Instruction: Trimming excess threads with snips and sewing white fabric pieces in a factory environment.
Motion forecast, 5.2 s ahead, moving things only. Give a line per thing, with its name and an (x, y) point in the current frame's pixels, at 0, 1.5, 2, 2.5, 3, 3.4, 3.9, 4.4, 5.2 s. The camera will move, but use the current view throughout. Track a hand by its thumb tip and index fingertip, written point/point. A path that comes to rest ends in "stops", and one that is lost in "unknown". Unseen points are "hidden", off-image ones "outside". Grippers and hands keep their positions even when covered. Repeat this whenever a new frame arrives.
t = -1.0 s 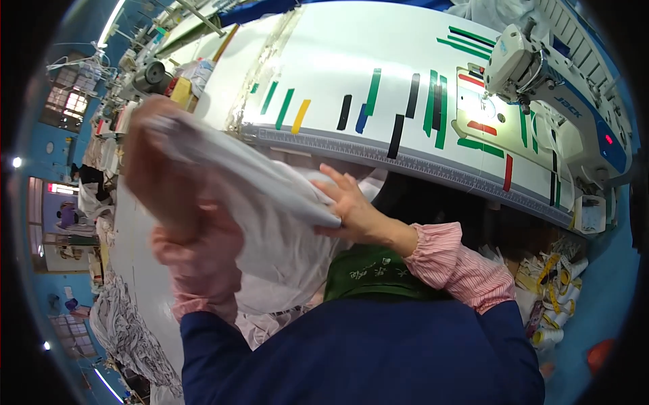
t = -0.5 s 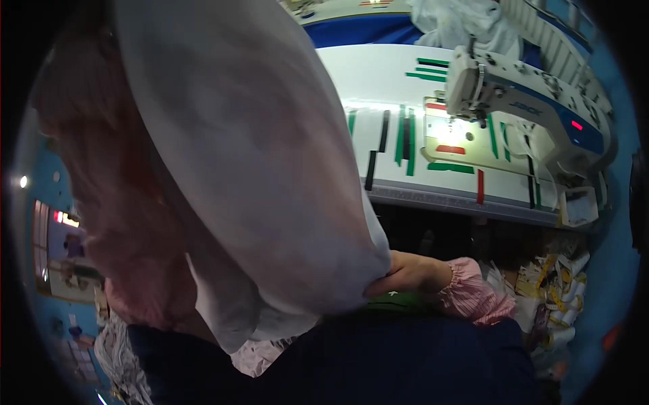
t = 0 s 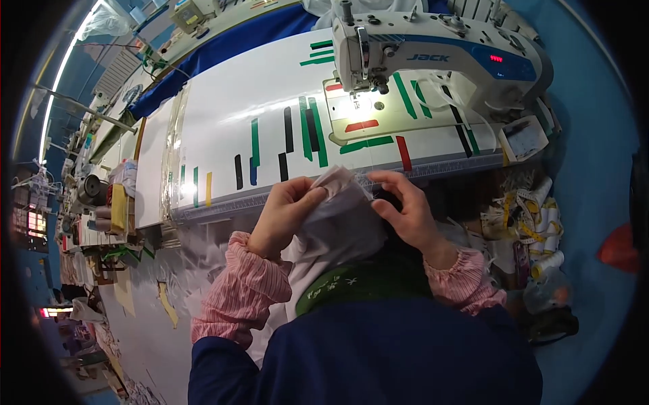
white fabric piece: (337, 218) (346, 225) (348, 225) (346, 224) (347, 227) (346, 223) (345, 223) (344, 229) (326, 269)
left hand: (323, 190)/(327, 197) (344, 233)/(354, 235) (343, 236)/(350, 237) (344, 241)/(352, 238) (342, 241)/(350, 234) (338, 232)/(347, 226) (339, 242)/(346, 230) (334, 248)/(344, 232) (246, 309)/(245, 302)
right hand: (375, 204)/(375, 180) (373, 233)/(376, 229) (367, 230)/(373, 221) (364, 236)/(366, 228) (365, 241)/(366, 234) (361, 246)/(356, 242) (361, 229)/(364, 199) (361, 235)/(358, 209) (537, 144)/(530, 136)

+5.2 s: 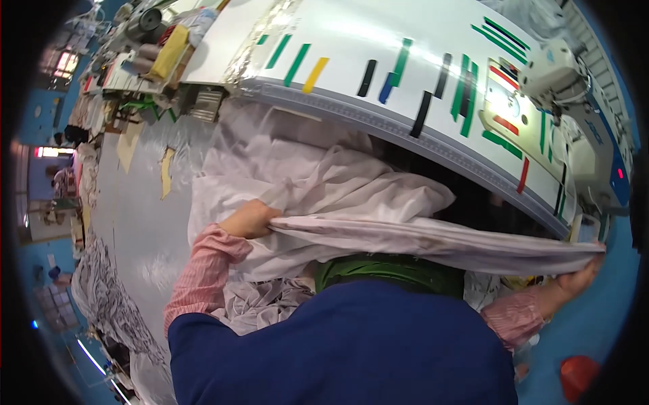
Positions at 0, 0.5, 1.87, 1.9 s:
white fabric piece: (406, 235) (383, 213) (375, 214) (375, 215)
left hand: (273, 226)/(277, 218) (270, 190)/(278, 178) (272, 201)/(272, 197) (274, 201)/(273, 196)
right hand: (599, 251)/(597, 241) (602, 251)/(603, 242) (598, 237)/(596, 228) (598, 237)/(596, 228)

